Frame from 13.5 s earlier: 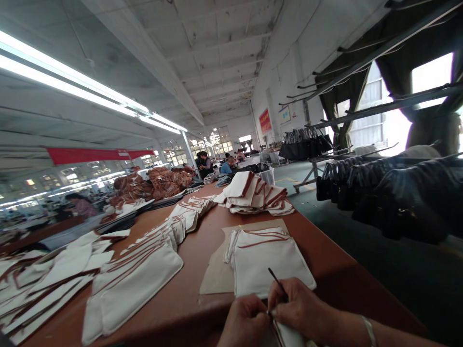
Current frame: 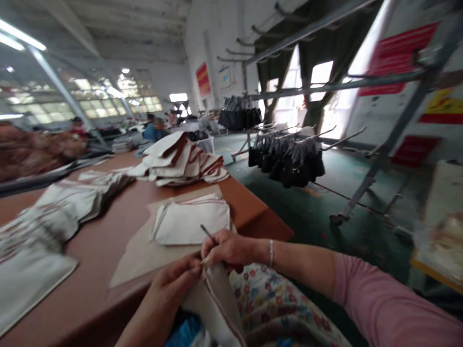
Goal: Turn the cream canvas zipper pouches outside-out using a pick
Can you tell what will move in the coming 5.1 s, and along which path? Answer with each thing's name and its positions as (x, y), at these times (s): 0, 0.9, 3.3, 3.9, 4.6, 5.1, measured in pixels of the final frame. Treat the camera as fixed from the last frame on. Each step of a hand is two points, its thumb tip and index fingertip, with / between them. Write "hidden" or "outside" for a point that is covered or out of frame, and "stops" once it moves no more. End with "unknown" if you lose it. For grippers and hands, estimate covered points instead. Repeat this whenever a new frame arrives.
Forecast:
thin dark pick: (209, 235) (216, 254) (202, 254) (198, 248) (195, 256) (212, 267)
cream canvas zipper pouch: (217, 301) (211, 340) outside outside outside outside
right hand: (202, 269)/(201, 266) (201, 282)/(203, 284) (194, 298)/(197, 292) (187, 287)/(182, 277) (190, 290)/(191, 289) (197, 293)/(197, 297)

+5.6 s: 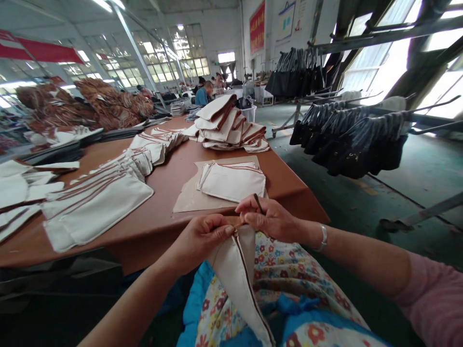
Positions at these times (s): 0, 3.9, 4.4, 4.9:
thin dark pick: (259, 204) (230, 156) (226, 172) (219, 196)
cream canvas zipper pouch: (239, 275) (228, 182) stops
right hand: (245, 220)/(240, 218) (226, 170)/(226, 171) unknown

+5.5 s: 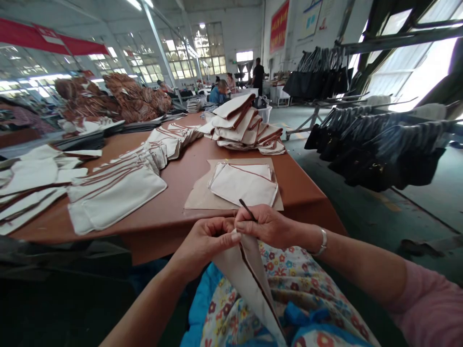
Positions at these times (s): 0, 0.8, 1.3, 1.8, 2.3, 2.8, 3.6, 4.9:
thin dark pick: (247, 210) (246, 209) (247, 202) (253, 208) (259, 210) (265, 212) (262, 214) (260, 199)
cream canvas zipper pouch: (249, 280) (253, 283) (253, 277) (253, 279) (256, 286) (258, 284) (260, 282) (233, 268)
left hand: (241, 237)/(231, 242) (243, 238)/(243, 242) (240, 235)/(235, 242) (233, 226)/(239, 246) (247, 240)/(237, 256) (248, 244)/(241, 257) (245, 242)/(237, 254) (214, 250)/(217, 247)
right hand: (235, 228)/(242, 235) (235, 239)/(242, 233) (241, 230)/(239, 229) (246, 239)/(244, 238) (256, 245)/(251, 251) (255, 231)/(252, 235) (248, 244)/(255, 245) (250, 224)/(252, 222)

